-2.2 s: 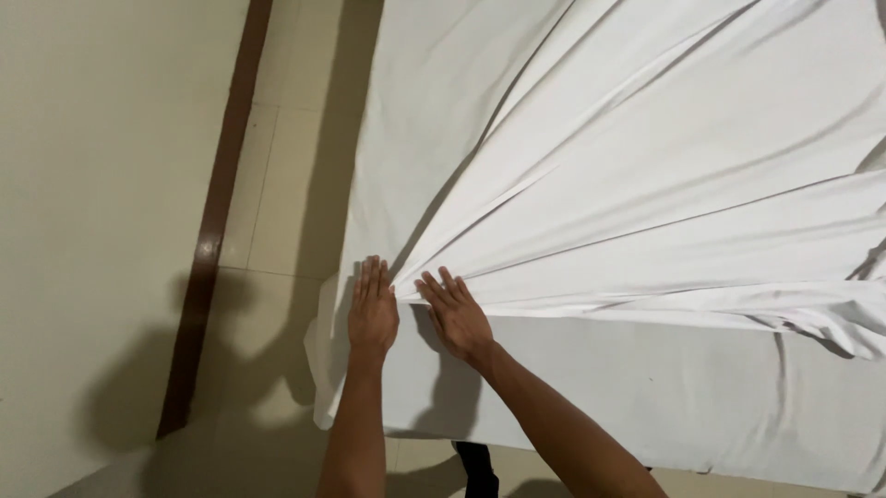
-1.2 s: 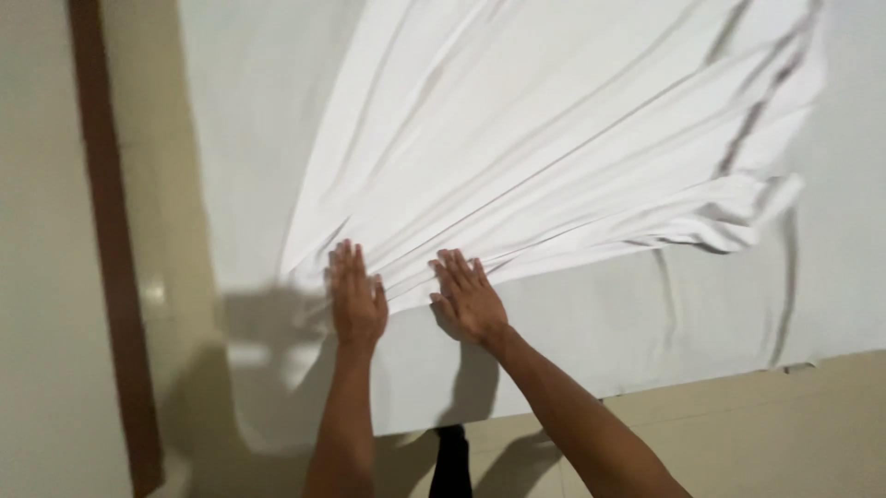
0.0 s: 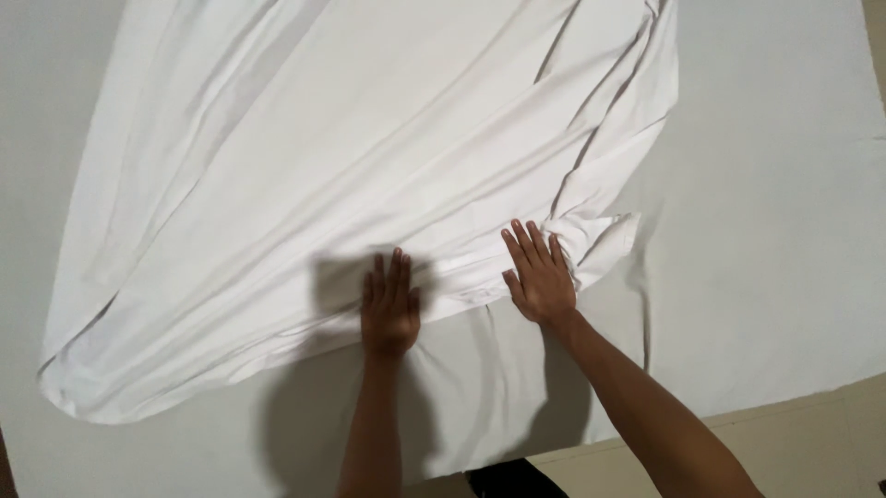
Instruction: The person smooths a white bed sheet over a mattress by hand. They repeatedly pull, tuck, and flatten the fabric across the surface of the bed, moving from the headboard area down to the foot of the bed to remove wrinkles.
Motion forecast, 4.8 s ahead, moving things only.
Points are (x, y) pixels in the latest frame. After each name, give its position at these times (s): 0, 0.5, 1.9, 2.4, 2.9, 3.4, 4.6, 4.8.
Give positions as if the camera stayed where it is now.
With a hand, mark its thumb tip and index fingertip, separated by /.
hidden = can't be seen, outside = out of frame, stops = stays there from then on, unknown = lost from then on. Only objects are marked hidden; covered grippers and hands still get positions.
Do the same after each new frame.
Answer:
loose white bed sheet: (381, 131) (348, 131) (357, 103) (366, 104) (387, 128) (392, 173) (404, 190) (397, 139)
left hand: (415, 287)/(405, 256) (397, 278)/(392, 247) (387, 242)/(380, 210) (399, 246)/(395, 220) (432, 277)/(428, 253) (453, 331)/(450, 304) (512, 333)/(493, 303) (546, 263)/(523, 229)
right hand: (506, 269)/(507, 231) (485, 253)/(485, 216) (486, 213)/(480, 184) (501, 221)/(495, 194) (529, 256)/(525, 232) (548, 296)/(540, 272) (584, 300)/(584, 271) (567, 231)/(577, 197)

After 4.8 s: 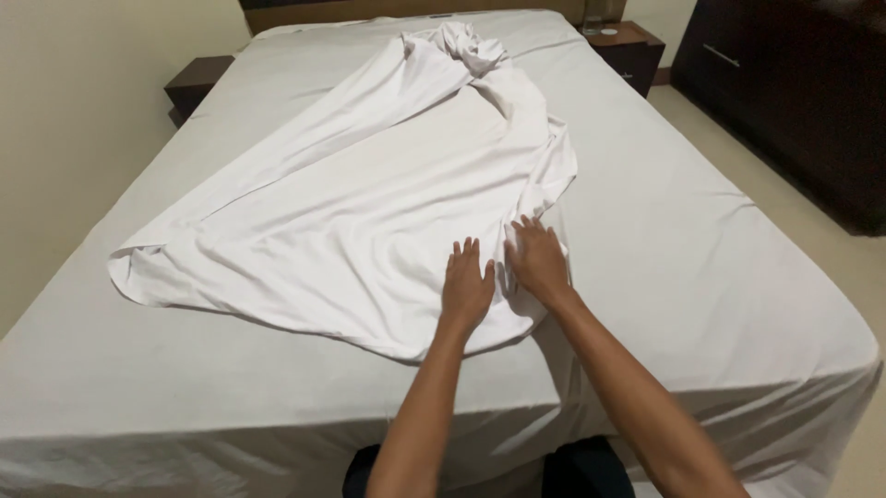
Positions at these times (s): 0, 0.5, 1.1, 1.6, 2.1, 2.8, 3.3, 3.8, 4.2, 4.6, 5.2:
loose white bed sheet: (395, 194) (400, 191) (392, 190) (393, 192) (386, 201) (413, 202) (438, 210) (473, 206) (490, 205) (497, 203) (486, 201)
left hand: (490, 264)/(473, 243) (485, 272)/(478, 250) (492, 274)/(489, 254) (508, 279)/(503, 256) (527, 284)/(515, 259) (609, 294)/(598, 266) (676, 305)/(666, 277) (728, 322)/(720, 291) (757, 329)/(750, 297) (786, 339)/(778, 309) (772, 329)/(755, 299)
right hand: (507, 242)/(514, 224) (514, 257)/(529, 238) (534, 267)/(545, 245) (552, 261)/(575, 241) (557, 268)/(567, 251) (665, 277)/(675, 261) (740, 296)/(749, 279) (795, 307)/(800, 294) (823, 316)/(830, 308) (856, 329)/(857, 321) (854, 321)/(881, 327)

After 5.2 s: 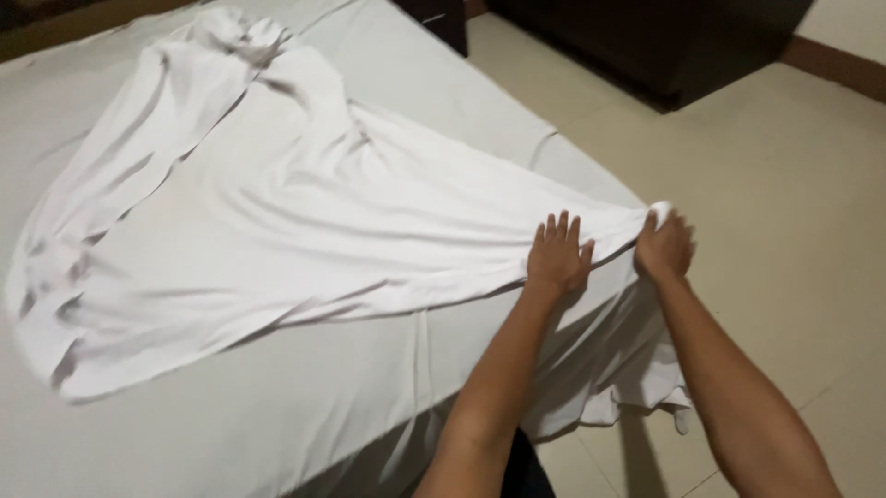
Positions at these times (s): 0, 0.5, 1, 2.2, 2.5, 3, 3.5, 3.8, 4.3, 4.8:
loose white bed sheet: (284, 201) (291, 206) (275, 214) (275, 203) (279, 204) (277, 202) (272, 207) (269, 202) (266, 220) (263, 224)
left hand: (591, 243)/(576, 218) (330, 257)/(312, 239) (282, 311)/(255, 287) (281, 301)/(275, 277) (281, 299)/(276, 275) (284, 300)/(287, 280) (272, 311)/(282, 296) (277, 318)/(280, 299) (274, 345)/(278, 326) (274, 361)/(277, 338)
right hand: (653, 212)/(676, 209) (440, 191)/(462, 160) (300, 290)/(316, 258) (300, 298)/(298, 277) (300, 296)/(299, 278) (301, 293)/(300, 275) (300, 299)/(296, 283) (300, 304)/(297, 286) (301, 335)/(301, 314) (305, 352)/(302, 330)

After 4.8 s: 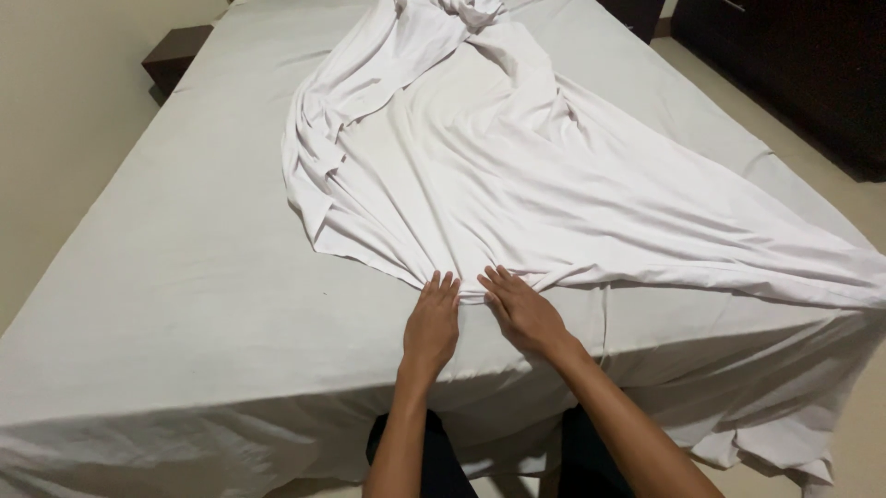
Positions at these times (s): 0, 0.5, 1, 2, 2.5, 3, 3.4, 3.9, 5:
loose white bed sheet: (485, 173) (481, 177) (488, 185) (499, 160) (501, 167) (497, 174) (497, 179) (495, 188) (489, 201)
left hand: (455, 297)/(457, 278) (446, 335)/(446, 311) (497, 276)/(485, 250) (511, 232)/(501, 210) (512, 246)/(499, 220) (517, 269)/(502, 237) (515, 286)/(501, 255) (508, 310)/(494, 274) (477, 195)/(464, 175)
right hand: (486, 297)/(481, 277) (476, 329)/(469, 303) (521, 270)/(529, 242) (516, 229)/(534, 194) (515, 252)/(540, 207) (519, 280)/(547, 227) (519, 294)/(546, 244) (512, 318)/(540, 266) (535, 181)/(551, 158)

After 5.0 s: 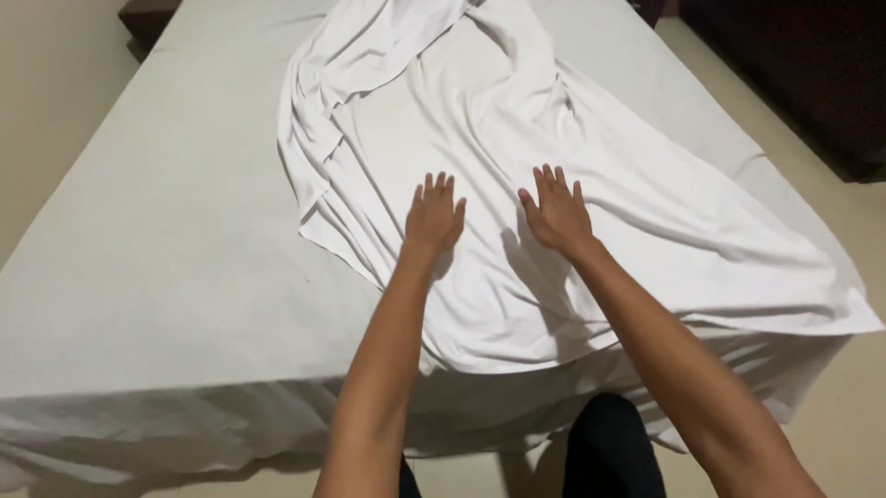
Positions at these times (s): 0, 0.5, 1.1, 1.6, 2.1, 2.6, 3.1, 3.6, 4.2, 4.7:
loose white bed sheet: (505, 187) (505, 187) (505, 187) (505, 187) (505, 187) (505, 187) (483, 180) (484, 191) (465, 182) (437, 166)
left hand: (463, 202)/(450, 178) (357, 148)/(330, 121) (191, 87)/(165, 63) (167, 41)/(150, 24) (242, 49)/(226, 34) (323, 174)/(312, 160) (385, 208)/(383, 186) (392, 211)/(394, 194) (346, 230)/(353, 216) (303, 240)/(312, 225)
right hand: (521, 194)/(538, 168) (521, 113)/(547, 80) outside outside outside (403, 152)/(426, 143) (383, 203)/(398, 194) (394, 214)/(400, 201) (355, 225)/(362, 216) (324, 249)/(325, 228)

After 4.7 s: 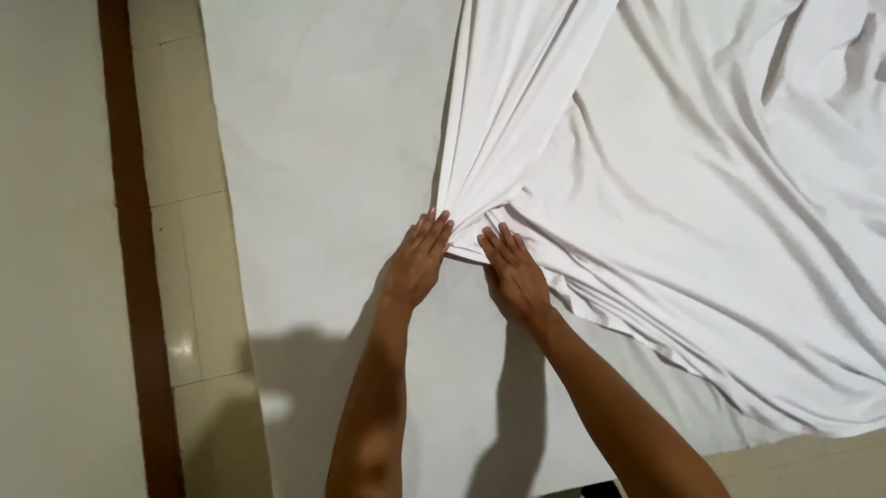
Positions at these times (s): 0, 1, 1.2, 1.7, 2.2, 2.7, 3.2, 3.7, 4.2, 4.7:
loose white bed sheet: (671, 131) (642, 125) (622, 121) (564, 139) (493, 161) (511, 140) (557, 136) (554, 139) (563, 138) (573, 152)
left hand: (443, 247)/(451, 222) (407, 249)/(410, 222) (403, 241)/(404, 215) (346, 272)/(349, 244) (291, 334)/(294, 305) (299, 328)/(300, 295) (365, 215)/(358, 186) (421, 169)/(406, 135) (412, 178)/(413, 149) (357, 225)/(355, 197)
right hand: (486, 266)/(481, 234) (443, 262)/(442, 227) (436, 253)/(434, 219) (382, 294)/(378, 261) (324, 346)/(320, 311) (330, 337)/(325, 299) (413, 198)/(436, 166) (430, 136)/(465, 110) (440, 148)/(459, 128) (399, 171)/(413, 171)

